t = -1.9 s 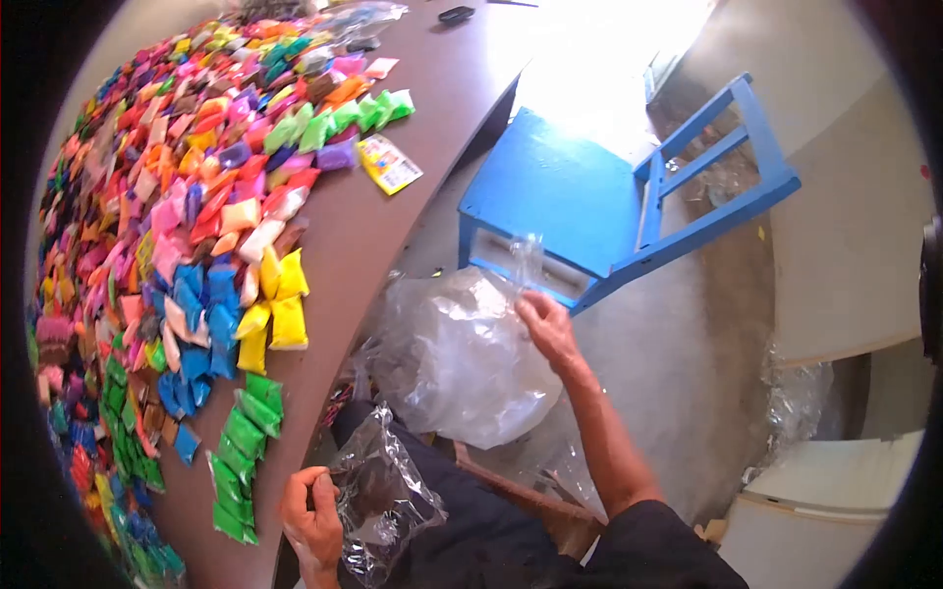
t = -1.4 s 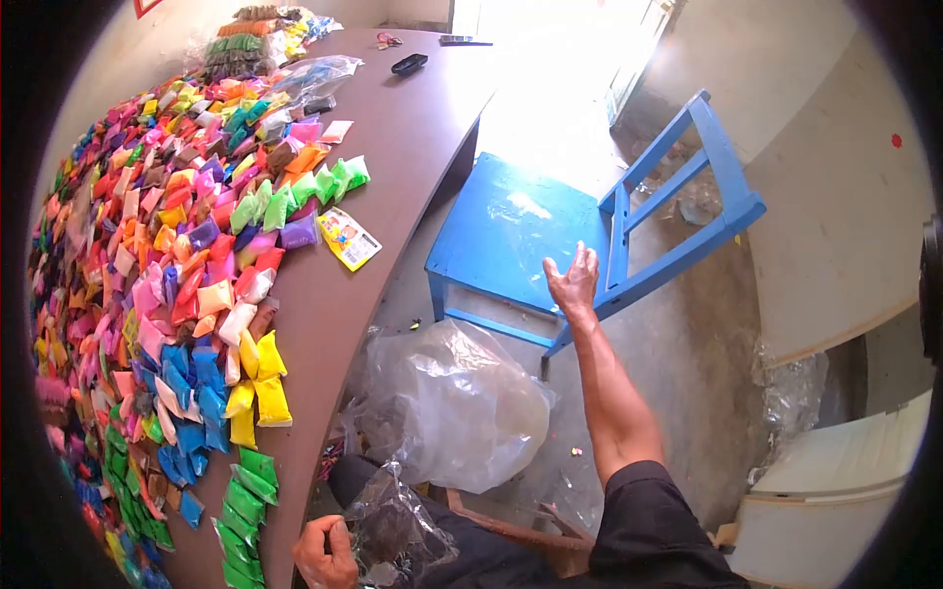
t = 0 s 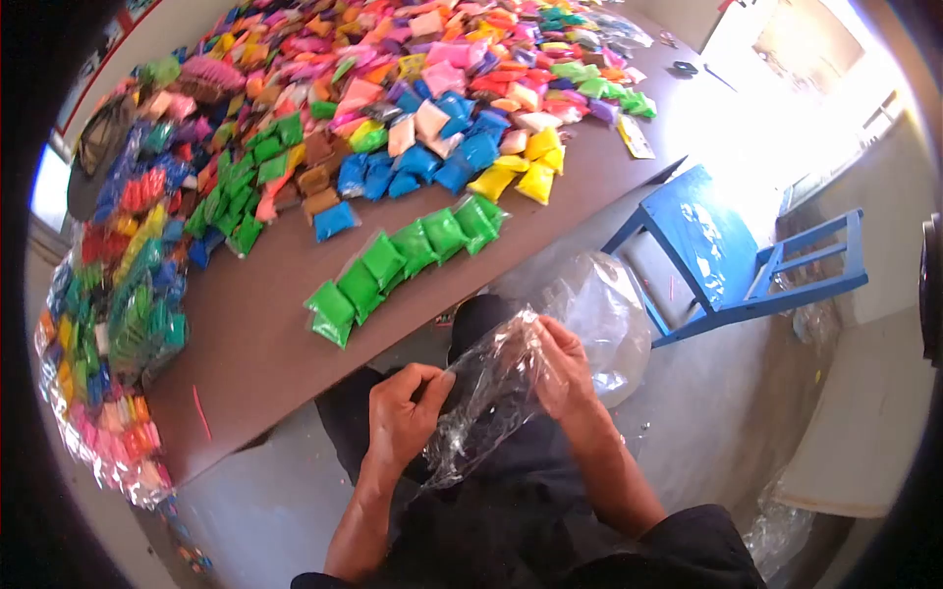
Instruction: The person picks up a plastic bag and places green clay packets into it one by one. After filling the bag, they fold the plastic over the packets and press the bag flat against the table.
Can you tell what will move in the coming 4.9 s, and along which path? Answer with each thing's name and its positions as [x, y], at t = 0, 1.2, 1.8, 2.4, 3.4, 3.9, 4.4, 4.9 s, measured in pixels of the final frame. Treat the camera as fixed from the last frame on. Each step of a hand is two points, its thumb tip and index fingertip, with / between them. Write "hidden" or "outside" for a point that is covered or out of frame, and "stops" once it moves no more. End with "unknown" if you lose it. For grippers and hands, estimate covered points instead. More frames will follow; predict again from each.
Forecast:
clear plastic bag: [483, 398] [407, 395] [408, 406] [413, 404] [479, 390] [476, 390] [481, 388] [480, 375]
left hand: [446, 375]/[440, 379] [298, 355]/[249, 302] [285, 372]/[279, 355] [289, 380]/[281, 374] [358, 402]/[339, 374] [354, 406]/[332, 371] [362, 400]/[343, 365] [355, 388]/[326, 352]
right hand: [532, 326]/[510, 322] [470, 372]/[457, 378] [490, 348]/[468, 362] [506, 430]/[521, 344] [576, 301]/[586, 287] [573, 302]/[578, 295] [565, 300]/[578, 290] [580, 284]/[599, 263]

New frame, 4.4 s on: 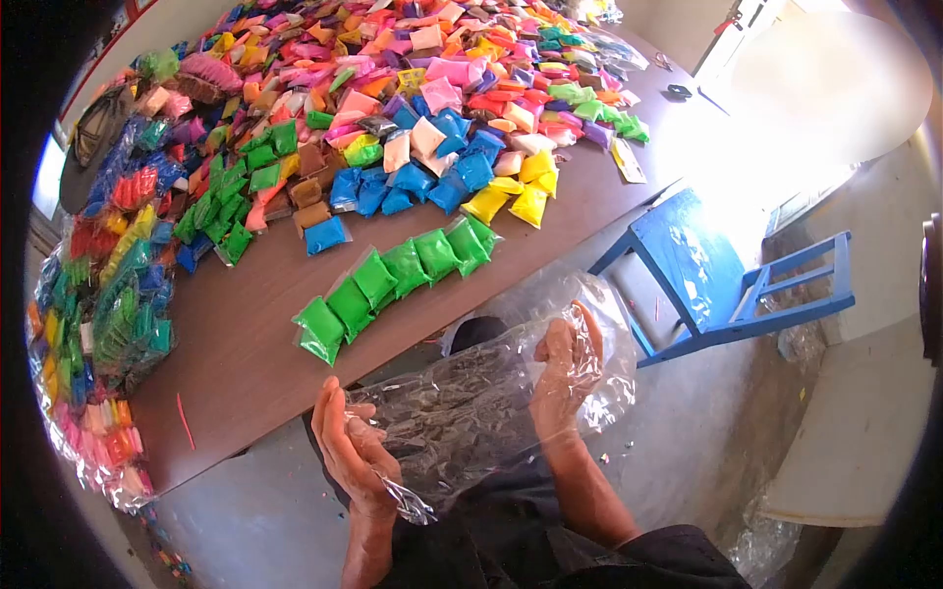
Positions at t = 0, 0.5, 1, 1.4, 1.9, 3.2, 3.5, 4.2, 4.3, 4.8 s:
clear plastic bag: [471, 412] [471, 399] [467, 394] [456, 401] [439, 423] [395, 395] [392, 400] [400, 403] [398, 406] [388, 413]
left hand: [352, 422]/[333, 386] [345, 409]/[315, 371] [341, 394]/[318, 363] [334, 388]/[311, 365] [311, 393]/[299, 362] [295, 359]/[284, 340] [289, 362]/[268, 351] [301, 364]/[308, 354] [295, 366]/[301, 363] [275, 371]/[288, 373]
right hand: [556, 325]/[569, 316] [572, 310]/[591, 289] [576, 310]/[585, 303] [569, 318]/[578, 311] [572, 318]/[554, 302] [525, 329]/[518, 318] [524, 333]/[518, 323] [532, 329]/[522, 321] [530, 329]/[522, 321] [518, 337]/[512, 325]

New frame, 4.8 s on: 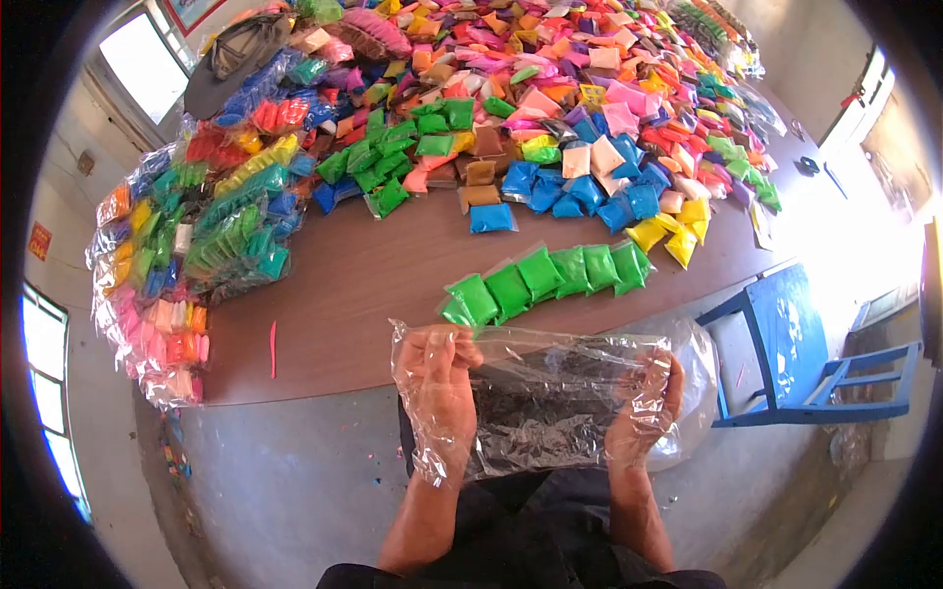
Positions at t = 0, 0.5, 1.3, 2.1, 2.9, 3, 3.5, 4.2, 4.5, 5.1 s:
clear plastic bag: [533, 401] [537, 396] [541, 394] [467, 420] [605, 384] [594, 390] [598, 394] [583, 402] stops
left hand: [436, 332]/[447, 338] [455, 334]/[459, 327] [464, 338]/[464, 332] [430, 373]/[413, 340] [584, 421]/[582, 379] [604, 442]/[613, 397] [578, 399]/[562, 368] [560, 383]/[549, 368] [556, 380]/[547, 368] [565, 388]/[562, 376]
right hand: [661, 362]/[655, 350] [662, 360]/[655, 350] [660, 363]/[653, 353] [557, 494]/[557, 469] [589, 454]/[597, 383] [610, 421]/[605, 378] [629, 381]/[611, 369] [628, 366]/[614, 361] [602, 382]/[602, 361] [591, 385]/[600, 364]

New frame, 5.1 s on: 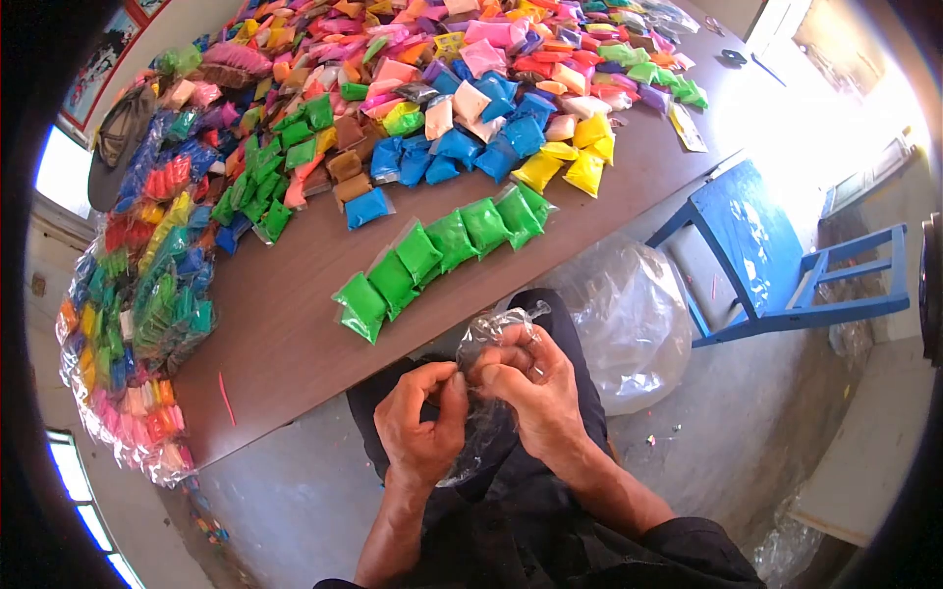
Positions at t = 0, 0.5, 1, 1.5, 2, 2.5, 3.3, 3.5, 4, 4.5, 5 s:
clear plastic bag: [486, 386] [483, 388] [467, 390] [449, 376] [457, 367] [470, 370] [472, 382] [477, 387] [485, 403] stops
left hand: [458, 377]/[449, 366] [450, 373]/[441, 363] [419, 369]/[414, 357] [400, 341]/[393, 327] [394, 347]/[407, 335] [434, 403]/[451, 387] [442, 414]/[438, 369] [455, 413]/[452, 376] [473, 428]/[459, 419] [468, 432]/[457, 420] [463, 428]/[465, 412]
right hand: [486, 368]/[496, 339] [497, 371]/[494, 338] [595, 321]/[574, 324] [480, 411]/[473, 402] [457, 448]/[458, 445] [486, 439]/[465, 400] [491, 408]/[490, 387] [495, 422]/[466, 366] [510, 408]/[503, 395] [526, 423]/[518, 401] [510, 404]/[486, 384]

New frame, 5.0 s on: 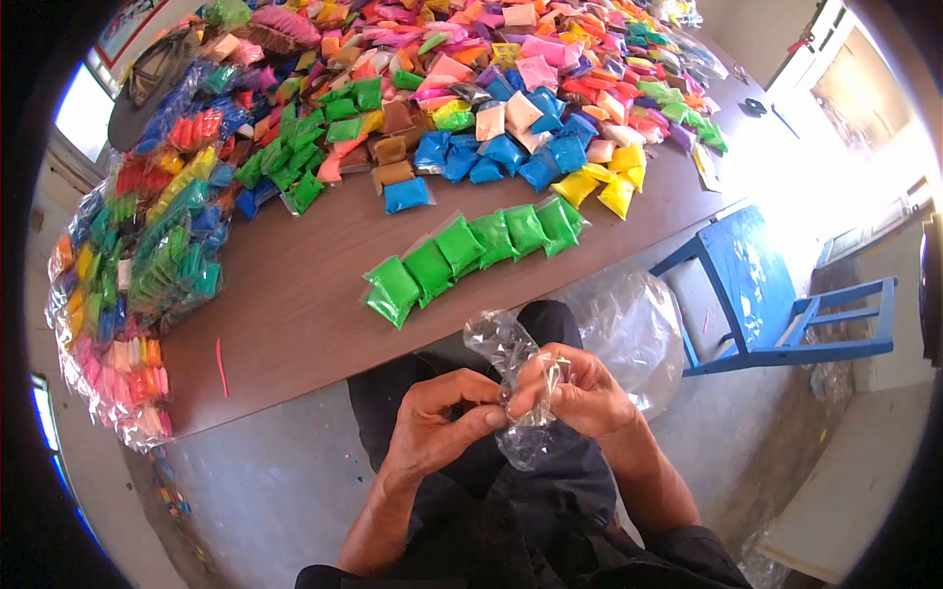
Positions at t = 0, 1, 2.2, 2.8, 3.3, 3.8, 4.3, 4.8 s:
clear plastic bag: [519, 389] [511, 402] [617, 363] [641, 360] [633, 327] [405, 234] [382, 246] [379, 258]
row of green clay packets: [473, 243] [473, 243] [473, 243] [436, 256] [276, 312] [252, 318] stops
left hand: [502, 414]/[502, 400] [476, 387]/[481, 393] [532, 308]/[521, 263] [533, 257]/[537, 235] [340, 294]/[342, 279] [303, 288]/[300, 270] [411, 291]/[410, 260] [430, 283]/[425, 255]
right hand: [552, 393]/[525, 374] [556, 371]/[522, 355] [673, 331]/[670, 296] [705, 350]/[706, 325] [697, 312]/[701, 273] [435, 323]/[405, 318] [439, 343]/[447, 337] [475, 317]/[450, 303]

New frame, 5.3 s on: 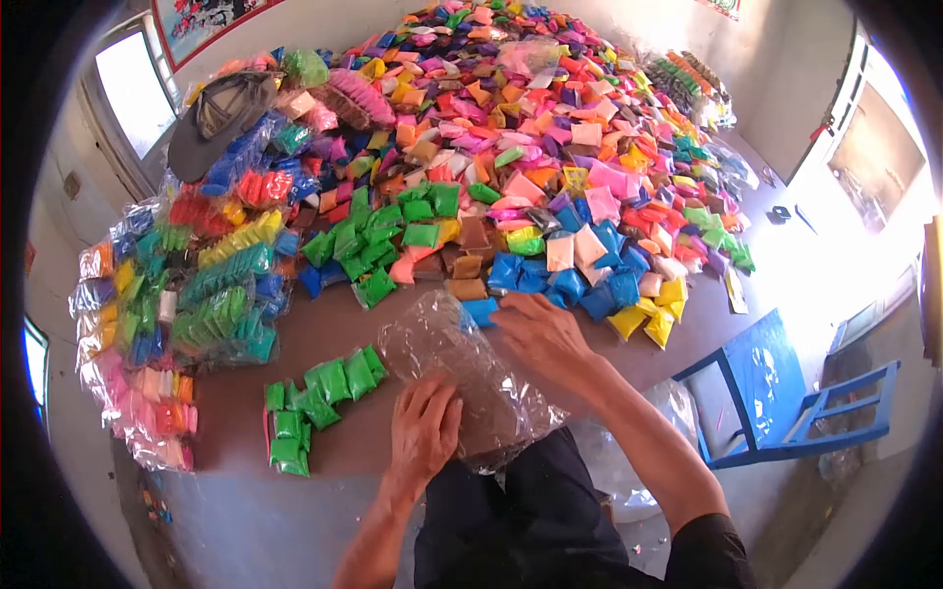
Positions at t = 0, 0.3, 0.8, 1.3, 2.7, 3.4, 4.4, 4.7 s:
clear plastic bag: [469, 380] [465, 373] [469, 388] [472, 394] [472, 400] [471, 388] [474, 397] [466, 399]
blue clay packet: [479, 311] [487, 311] [526, 257] stops
left hand: [454, 405]/[450, 388] [452, 403]/[444, 383] [454, 403]/[441, 384] [453, 406]/[444, 389] [447, 405]/[444, 396] [448, 405]/[443, 392] [471, 371]/[465, 342] [474, 368]/[468, 331]
right hand: [510, 337]/[497, 320] [506, 320]/[502, 305] [545, 292]/[542, 272] [631, 479]/[636, 469] [681, 468]/[650, 459] [614, 454]/[607, 451] [470, 308]/[471, 303] [469, 311]/[470, 306]

